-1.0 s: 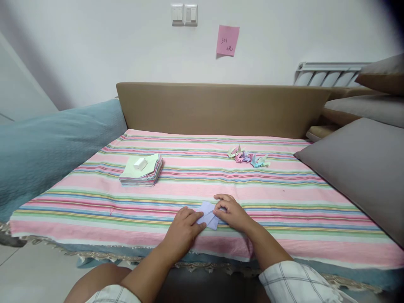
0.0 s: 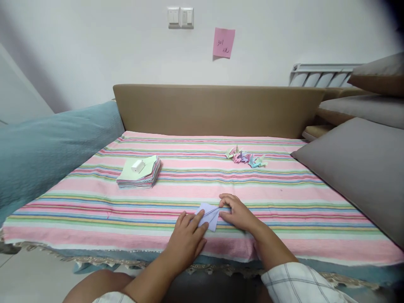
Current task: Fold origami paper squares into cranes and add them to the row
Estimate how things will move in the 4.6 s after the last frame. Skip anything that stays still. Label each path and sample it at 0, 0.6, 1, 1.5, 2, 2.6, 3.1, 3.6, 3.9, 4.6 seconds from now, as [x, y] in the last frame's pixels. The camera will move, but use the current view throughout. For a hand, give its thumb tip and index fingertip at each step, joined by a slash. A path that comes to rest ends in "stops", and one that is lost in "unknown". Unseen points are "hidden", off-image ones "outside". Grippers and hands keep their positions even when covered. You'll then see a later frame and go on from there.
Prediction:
right hand: [222, 213]/[220, 209] [217, 228]/[219, 212] [219, 215]/[220, 210] [219, 221]/[211, 213] [221, 218]/[214, 211] [221, 219]/[213, 213] [221, 220]/[214, 212] [222, 220]/[216, 212] [217, 228]/[208, 218] [220, 218]/[215, 213]

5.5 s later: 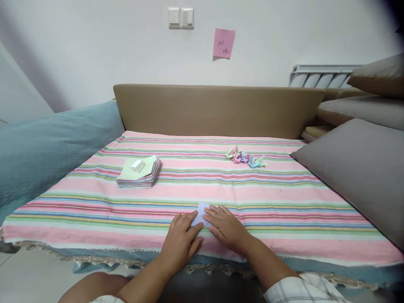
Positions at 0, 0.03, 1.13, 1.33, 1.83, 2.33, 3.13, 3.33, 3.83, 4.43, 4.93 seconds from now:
left hand: [199, 236]/[203, 225] [198, 234]/[201, 225] [187, 224]/[191, 219] [185, 224]/[187, 219] [197, 240]/[202, 223] [198, 243]/[198, 221] [190, 239]/[184, 221] [188, 233]/[184, 224] [202, 246]/[204, 223] [199, 239]/[199, 216] [194, 221]/[197, 218]
right hand: [210, 228]/[201, 217] [209, 228]/[201, 218] [205, 225]/[200, 217] [206, 225]/[200, 218] [206, 225]/[200, 218] [206, 224]/[200, 217] [206, 225]/[200, 217] [206, 225]/[200, 217] [207, 223]/[200, 217] [207, 225]/[201, 216] [212, 231]/[207, 210]

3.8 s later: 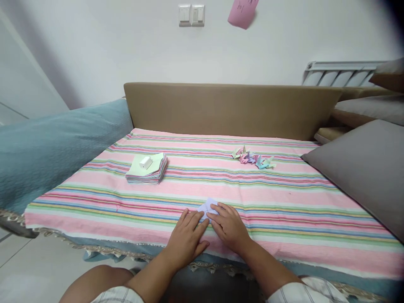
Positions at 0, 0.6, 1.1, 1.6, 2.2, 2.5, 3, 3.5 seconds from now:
lavender origami paper: [207, 210] [208, 209] [210, 211] [211, 214] [216, 210] [217, 209] [215, 209] [214, 210]
left hand: [207, 244]/[210, 221] [205, 237]/[205, 214] [200, 219]/[203, 215] [197, 212]/[200, 212] [194, 208]/[197, 198] [216, 239]/[217, 214] stops
right hand: [213, 221]/[206, 215] [213, 224]/[207, 214] [218, 230]/[213, 209] [218, 231]/[214, 206] [221, 208]/[219, 206] [223, 207]/[223, 196] [221, 214]/[210, 208] [220, 213]/[209, 204]

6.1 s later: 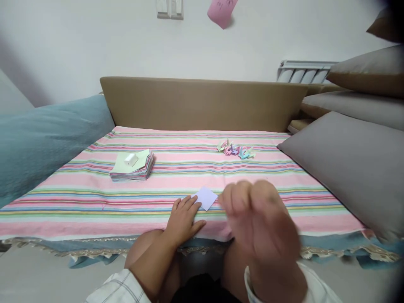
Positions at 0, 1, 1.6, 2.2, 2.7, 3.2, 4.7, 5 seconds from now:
left hand: [203, 221]/[202, 205] [197, 205]/[199, 203] [197, 206]/[200, 204] [198, 205]/[201, 205] [195, 208]/[202, 207] [195, 207]/[201, 204] [199, 210]/[199, 206] [199, 211]/[200, 208]
right hand: [254, 200]/[244, 206] [215, 195]/[214, 183] [208, 200]/[204, 197] [208, 198]/[201, 197] [206, 203]/[202, 199] [202, 202]/[199, 196] [203, 203]/[201, 203] [204, 205]/[203, 205]

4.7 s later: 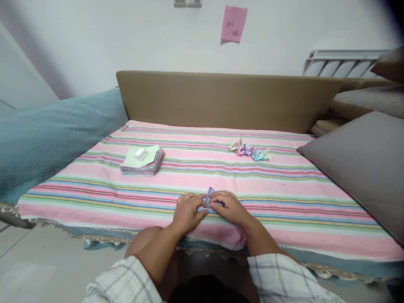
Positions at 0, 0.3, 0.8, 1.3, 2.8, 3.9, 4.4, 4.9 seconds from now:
left hand: [206, 212]/[206, 207] [206, 212]/[208, 209] [206, 212]/[208, 207] [206, 212]/[203, 198] [202, 193]/[203, 191] [199, 195]/[201, 196] [197, 194]/[194, 195] [198, 193]/[201, 189]
right hand: [211, 205]/[208, 204] [212, 206]/[210, 207] [212, 205]/[208, 203] [208, 203]/[203, 200] [215, 194]/[209, 191] [212, 197]/[205, 193] [208, 200]/[203, 193] [209, 199]/[203, 195]

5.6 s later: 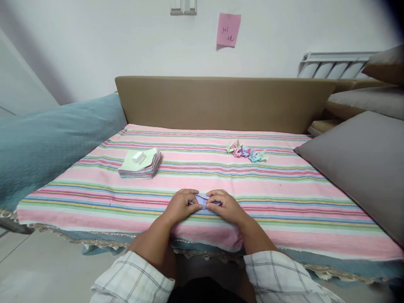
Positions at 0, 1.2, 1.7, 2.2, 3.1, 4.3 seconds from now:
lavender origami paper: [203, 203] [204, 201] [204, 201] [207, 201] [208, 202] [210, 198]
left hand: [201, 207]/[199, 207] [202, 207]/[198, 207] [198, 209]/[199, 204] [200, 205]/[199, 205] [203, 204]/[198, 206] [207, 205]/[213, 206]
right hand: [208, 205]/[206, 205] [209, 205]/[211, 207] [214, 210]/[209, 207] [219, 208]/[216, 207] [216, 205]/[218, 207] [221, 204]/[220, 206]

